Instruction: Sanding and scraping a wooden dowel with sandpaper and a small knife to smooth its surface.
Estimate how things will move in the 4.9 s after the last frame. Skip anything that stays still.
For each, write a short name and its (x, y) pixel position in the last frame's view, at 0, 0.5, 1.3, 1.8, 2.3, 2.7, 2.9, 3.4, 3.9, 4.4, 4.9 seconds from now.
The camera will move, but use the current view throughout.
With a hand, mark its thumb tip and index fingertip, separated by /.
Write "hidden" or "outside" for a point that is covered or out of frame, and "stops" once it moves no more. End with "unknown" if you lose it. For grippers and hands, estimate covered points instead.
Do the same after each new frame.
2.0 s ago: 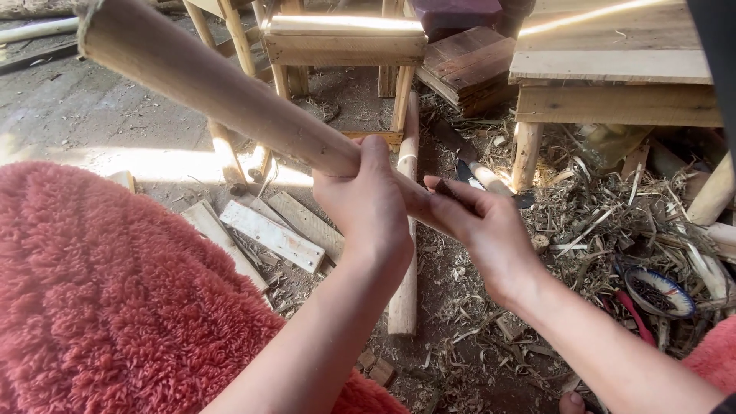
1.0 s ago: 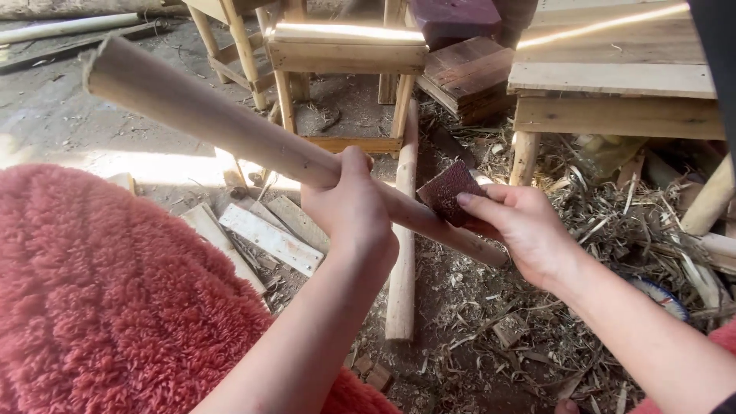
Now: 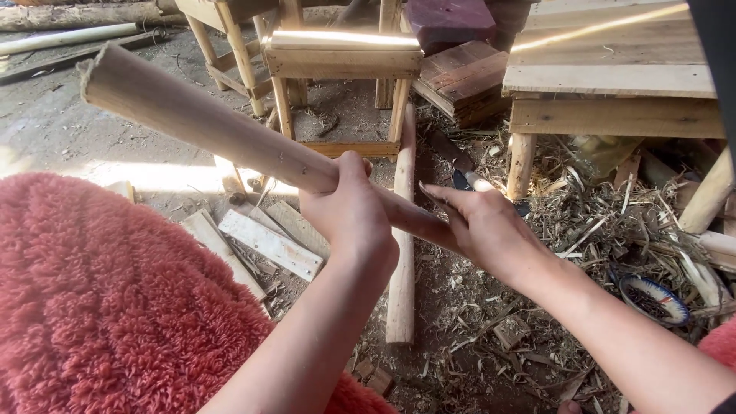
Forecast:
long pale wooden dowel: (301, 167) (306, 152) (312, 150) (299, 166) (308, 156) (307, 166) (321, 142) (299, 134) (305, 120) (278, 139) (289, 155)
small piece of brown sandpaper: (439, 204) (441, 213) (431, 202) (467, 209) (429, 205) (478, 239) (489, 235) (435, 223) (464, 246) (460, 248) (456, 250)
left hand: (368, 165)/(353, 169) (387, 157)/(364, 155) (388, 154)/(365, 151) (363, 165)/(336, 165) (379, 159)/(360, 157) (371, 167)/(346, 163) (397, 169)/(368, 152) (377, 134)/(372, 142) (376, 140)/(374, 148) (354, 153)/(331, 158) (387, 166)/(396, 184)
right hand: (438, 212)/(431, 190) (441, 215)/(435, 223) (442, 219)/(434, 225) (484, 239)/(473, 195) (446, 230)/(424, 220) (487, 263)/(468, 234) (486, 249)/(480, 227) (440, 244)/(428, 204) (470, 262)/(450, 257) (438, 246)/(420, 197) (465, 264)/(446, 234)

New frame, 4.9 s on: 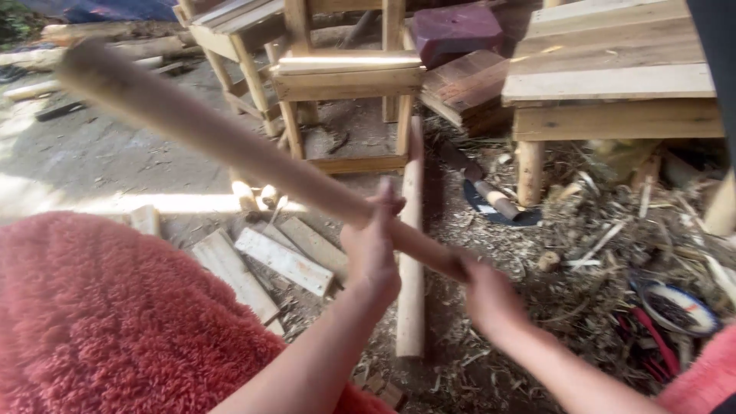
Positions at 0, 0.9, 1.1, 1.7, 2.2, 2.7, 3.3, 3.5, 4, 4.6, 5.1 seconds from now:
long pale wooden dowel: (293, 176) (324, 164) (332, 155) (338, 163) (329, 154) (328, 155) (339, 183) (322, 158) (366, 102) (586, 148) (567, 135)
small piece of brown sandpaper: (460, 262) (502, 191) (504, 169) (468, 191) (512, 188) hidden hidden hidden (520, 245) (585, 237) (655, 225)
left hand: (386, 184)/(396, 200) (268, 103)/(265, 135) (250, 88)/(248, 116) (297, 97)/(290, 133) (280, 82)/(273, 121) (260, 77)/(269, 111) (305, 133)/(304, 154) (253, 91)/(257, 112) (359, 70)/(402, 75) (555, 223)/(582, 231) (519, 178)/(550, 205)
right hand: (469, 277)/(450, 246) (456, 207)/(466, 157) (491, 189)/(483, 137) (447, 206)/(459, 177) (504, 194)/(515, 210) (488, 181)/(496, 230) (457, 172)/(467, 190) (546, 173)/(548, 208) (479, 266)/(498, 227) (538, 262)/(553, 247) (616, 248)/(666, 230)

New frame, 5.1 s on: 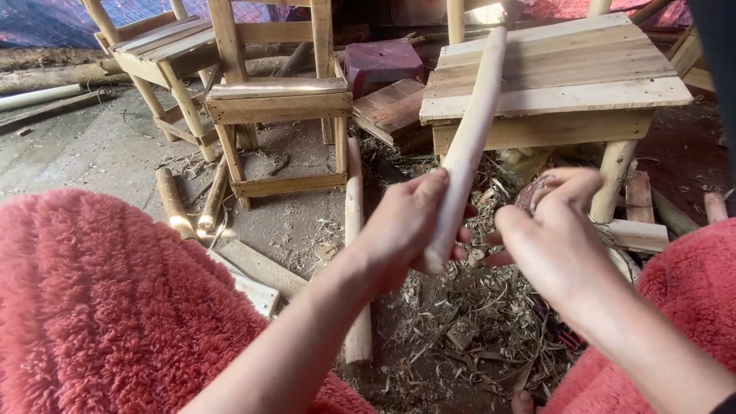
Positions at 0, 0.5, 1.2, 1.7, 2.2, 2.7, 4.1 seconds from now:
long pale wooden dowel: (471, 136) (460, 110) (448, 106) (446, 107) (447, 112) (467, 113) (475, 114)
small piece of brown sandpaper: (531, 195) (450, 130) (410, 121) (409, 132) (418, 130) (459, 139) (486, 123)
left hand: (440, 171)/(467, 193) (400, 136)/(427, 145) (384, 140)/(413, 144) (384, 144)/(414, 154) (392, 140)/(423, 147) (405, 142)/(429, 161) (423, 152)/(444, 148)
right hand: (508, 217)/(539, 199) (478, 157)/(455, 140) (449, 155)/(404, 108) (450, 178)/(402, 130) (446, 173)/(405, 133) (485, 186)/(453, 122) (480, 128)/(452, 89)

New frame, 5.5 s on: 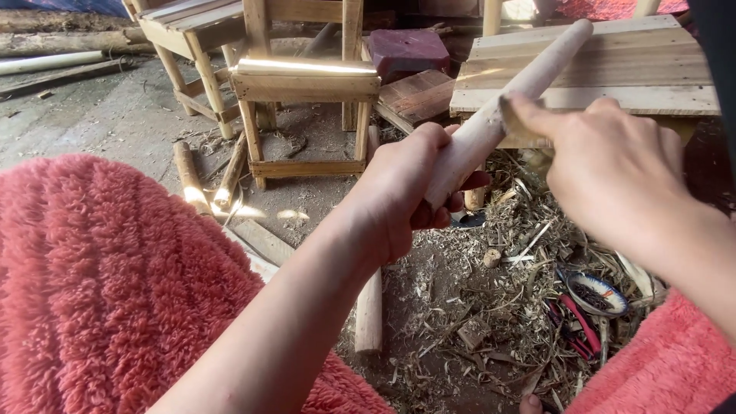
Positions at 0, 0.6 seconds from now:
small piece of brown sandpaper: (519, 124) (557, 93)
left hand: (440, 138)/(478, 147) (442, 135)/(471, 127)
right hand: (572, 150)/(513, 99) (554, 115)/(541, 89)

